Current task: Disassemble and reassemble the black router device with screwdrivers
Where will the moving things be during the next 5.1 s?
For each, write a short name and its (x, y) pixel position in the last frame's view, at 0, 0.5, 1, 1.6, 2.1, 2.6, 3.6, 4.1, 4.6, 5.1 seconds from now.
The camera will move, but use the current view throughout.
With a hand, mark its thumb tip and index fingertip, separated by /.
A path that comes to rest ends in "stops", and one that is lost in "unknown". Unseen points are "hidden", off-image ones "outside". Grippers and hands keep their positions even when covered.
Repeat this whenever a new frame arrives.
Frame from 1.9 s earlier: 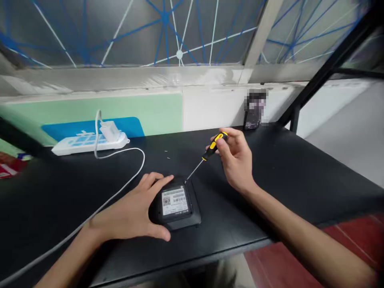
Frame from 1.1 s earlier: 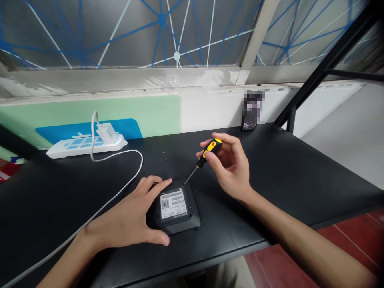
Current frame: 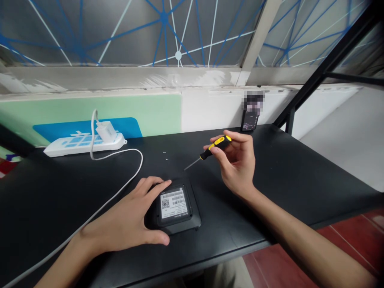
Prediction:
yellow and black screwdriver: (209, 152) (189, 154) (189, 154) (204, 152) (203, 157) (202, 158) (202, 159) (204, 156) (190, 148) (182, 154)
black router with white label: (175, 206) (175, 207) (175, 206) (168, 190) (167, 189) (167, 189) (167, 186) (167, 186) (167, 189) (171, 192)
small silver screw: (167, 159) (167, 159) (165, 160) (177, 180) (182, 192) (181, 192) hidden hidden hidden hidden
left hand: (165, 236)/(171, 181) (160, 243)/(169, 181) (160, 240)/(169, 181) (161, 214)/(160, 172) (160, 212)/(158, 172) (159, 213)/(158, 172) (174, 219)/(185, 196) (174, 220)/(183, 195) (159, 216)/(154, 171) (163, 219)/(159, 172)
right hand: (212, 150)/(224, 136) (192, 159)/(204, 151) (191, 158)/(203, 150) (210, 143)/(215, 136) (207, 147)/(209, 138) (206, 149)/(209, 138) (205, 149)/(208, 139) (208, 145)/(213, 136) (193, 151)/(207, 146) (183, 157)/(195, 151)

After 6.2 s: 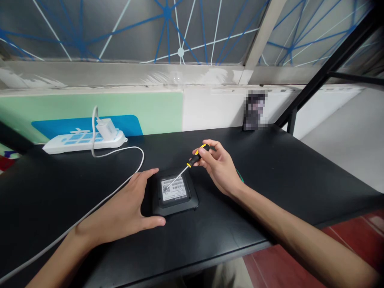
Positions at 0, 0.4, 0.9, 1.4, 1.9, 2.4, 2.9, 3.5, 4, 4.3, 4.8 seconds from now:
yellow and black screwdriver: (193, 160) (191, 162) (188, 165) (187, 166) (188, 167) (189, 166) (210, 150) (211, 149) (208, 148) (212, 145) (212, 148)
black router with white label: (175, 191) (176, 192) (177, 192) (177, 192) (176, 193) (177, 191) (176, 193) (180, 194) (180, 193) (185, 189) (185, 189)
small silver screw: (172, 183) (169, 186) (162, 198) (162, 198) hidden hidden hidden hidden hidden hidden hidden
left hand: (162, 217)/(157, 171) (162, 219)/(159, 172) (164, 218)/(160, 172) (164, 218)/(160, 173) (159, 196)/(158, 179) (160, 192)/(159, 175) (161, 191)/(161, 175) (168, 220)/(165, 176) (171, 220)/(169, 175) (173, 216)/(177, 172) (174, 216)/(175, 171)
right hand: (199, 149)/(204, 143) (197, 151)/(199, 146) (194, 154)/(197, 148) (192, 156)/(196, 149) (192, 157)/(197, 149) (194, 156)/(198, 148) (213, 137)/(218, 130) (213, 138)/(219, 129) (211, 139)/(213, 124) (214, 135)/(217, 120) (217, 141)/(220, 118)

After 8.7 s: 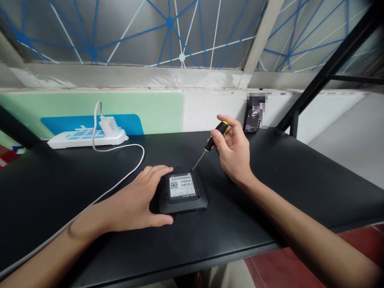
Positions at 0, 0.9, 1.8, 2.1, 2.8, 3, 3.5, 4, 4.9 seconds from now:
yellow and black screwdriver: (211, 143) (211, 144) (213, 142) (214, 141) (207, 153) stops
left hand: (169, 218)/(172, 171) (170, 218)/(173, 171) (170, 217)/(173, 171) (169, 215)/(173, 169) (166, 207)/(167, 164) stops
right hand: (213, 132)/(216, 117) (214, 132)/(218, 116) (213, 133)/(221, 115) (215, 131)/(226, 112) (205, 141)/(210, 122) (204, 143)/(209, 122) (208, 141)/(212, 128) (209, 140)/(210, 125) (215, 136)/(209, 124)

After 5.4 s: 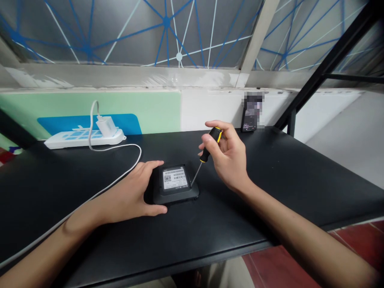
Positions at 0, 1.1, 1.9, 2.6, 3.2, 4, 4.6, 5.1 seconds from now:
yellow and black screwdriver: (205, 154) (205, 153) (209, 146) (186, 161) (186, 160) (184, 158) (186, 160) (188, 160)
left hand: (165, 207)/(163, 164) (165, 207)/(164, 164) (166, 208)/(164, 165) (173, 213)/(172, 169) stops
right hand: (204, 136)/(205, 125) (204, 135)/(206, 122) (209, 131)/(214, 116) (189, 150)/(194, 131) (199, 145)/(193, 129) (198, 148)/(195, 124) (194, 148)/(193, 127) (193, 147)/(192, 130)

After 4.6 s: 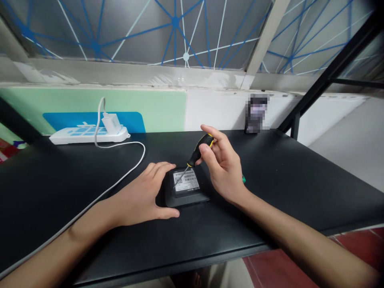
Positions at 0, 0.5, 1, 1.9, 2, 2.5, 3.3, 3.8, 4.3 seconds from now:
yellow and black screwdriver: (194, 159) (195, 160) (196, 160) (204, 151) (210, 151) (214, 158) (214, 146) stops
black router with white label: (186, 184) (186, 184) (186, 184) (187, 184) (187, 184) (183, 184) (184, 192) stops
left hand: (177, 211)/(177, 168) (176, 212)/(177, 168) (177, 212)/(177, 168) (176, 212)/(175, 167) (175, 211)/(175, 167) (170, 211)/(171, 166) (169, 224)/(176, 169) stops
right hand: (202, 148)/(202, 126) (201, 147)/(200, 129) (202, 147)/(202, 130) (206, 139)/(212, 121) (210, 135)/(210, 122) (206, 142)/(204, 131) (213, 135)/(226, 119) (213, 135)/(221, 119) (220, 131)/(222, 121)

